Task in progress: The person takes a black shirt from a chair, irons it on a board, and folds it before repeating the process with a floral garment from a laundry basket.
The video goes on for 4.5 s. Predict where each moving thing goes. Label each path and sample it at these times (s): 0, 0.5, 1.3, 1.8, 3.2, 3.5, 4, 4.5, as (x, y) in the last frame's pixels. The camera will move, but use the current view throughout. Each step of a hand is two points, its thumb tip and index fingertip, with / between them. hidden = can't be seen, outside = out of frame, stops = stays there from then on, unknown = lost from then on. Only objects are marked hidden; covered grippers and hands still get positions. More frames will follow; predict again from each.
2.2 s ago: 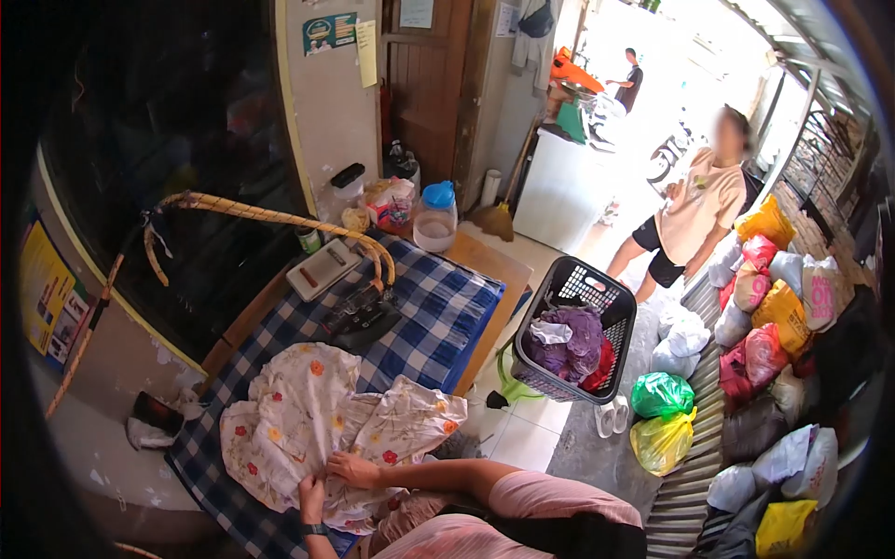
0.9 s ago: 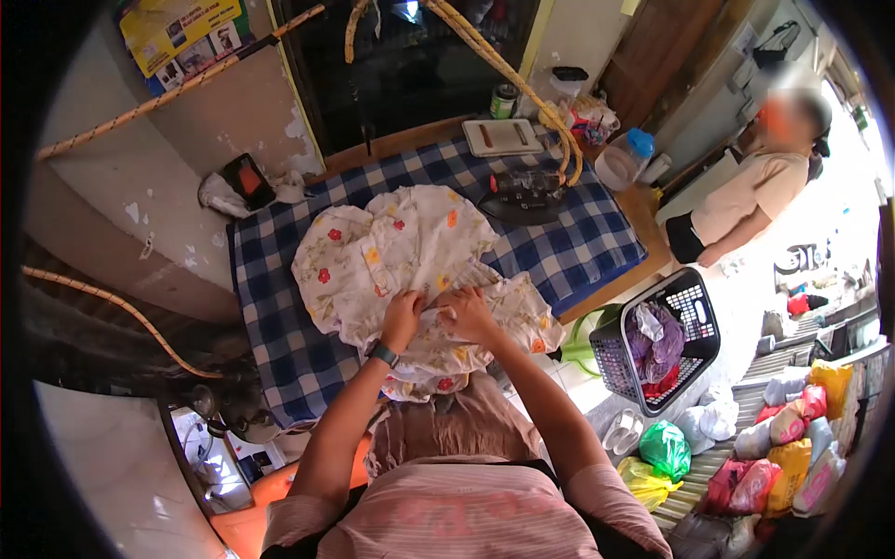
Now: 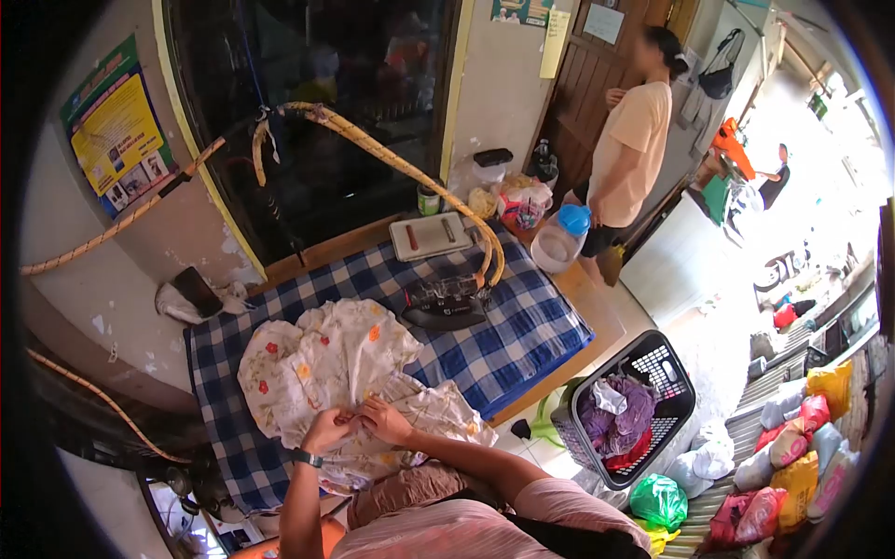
white floral garment: (352, 391) (343, 389) (339, 389) (338, 390) (347, 387) (346, 387) (334, 397) (326, 393)
left hand: (355, 416)/(354, 419) (353, 418)/(349, 416) (370, 389)/(368, 392) (374, 395)/(376, 402) (399, 376)/(396, 375) (405, 372)/(405, 378) (418, 375)/(416, 377) (374, 392)/(359, 377)
right hand: (360, 417)/(358, 409) (358, 421)/(356, 409) (383, 404)/(380, 399) (380, 404)/(381, 397) (415, 388)/(412, 380) (414, 385)/(413, 380) (428, 375)/(430, 373) (425, 371)/(422, 363)

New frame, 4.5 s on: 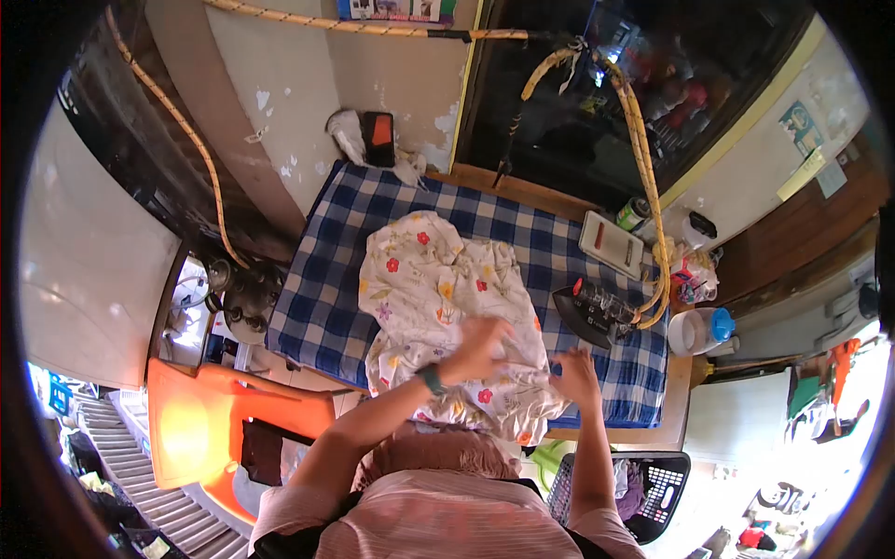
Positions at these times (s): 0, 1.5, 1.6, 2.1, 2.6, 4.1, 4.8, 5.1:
white floral garment: (454, 314) (481, 154) (475, 207) (456, 286) (457, 289) (455, 283) stops
left hand: (502, 347)/(502, 326) (272, 120)/(277, 115) (289, 187)/(284, 195) (350, 358)/(347, 351) (338, 351)/(326, 345) (398, 261)/(393, 238) (370, 215)/(365, 211) (364, 198)/(362, 210)
right hand: (550, 359)/(553, 351) (702, 245)/(712, 220) (659, 284)/(666, 259) (559, 369)/(563, 364) (557, 373)/(566, 375) (538, 255)/(553, 248) (552, 228)/(555, 227) (552, 196)/(555, 195)

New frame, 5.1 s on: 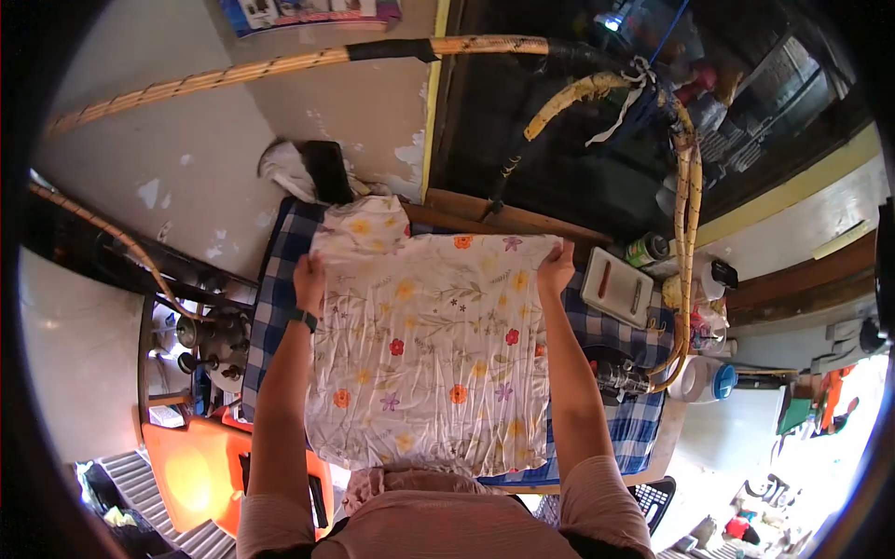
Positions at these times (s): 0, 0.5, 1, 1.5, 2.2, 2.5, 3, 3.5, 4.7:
white floral garment: (431, 349) (427, 345) (428, 360) (431, 375) (435, 370) (439, 366) (437, 370) (439, 376) (460, 366)
black steam iron: (615, 375) (615, 375) (615, 375) (615, 375) (615, 375) (615, 375) (598, 385) (505, 440) (497, 474)
left hand: (318, 251)/(318, 262) (322, 275)/(320, 277) (316, 309)/(303, 298) (413, 444)/(409, 412) (512, 461)/(528, 439) (523, 469)/(544, 454) (542, 473)/(549, 458) (546, 470)/(548, 467) (561, 411)/(567, 410)
right hand: (552, 240)/(556, 237) (555, 261)/(565, 254) (528, 347)/(538, 350) (551, 403)/(558, 410) (552, 452)/(555, 461) (551, 455)/(555, 453) (607, 386)/(610, 361) (507, 444)/(514, 413) (487, 492)/(508, 458)

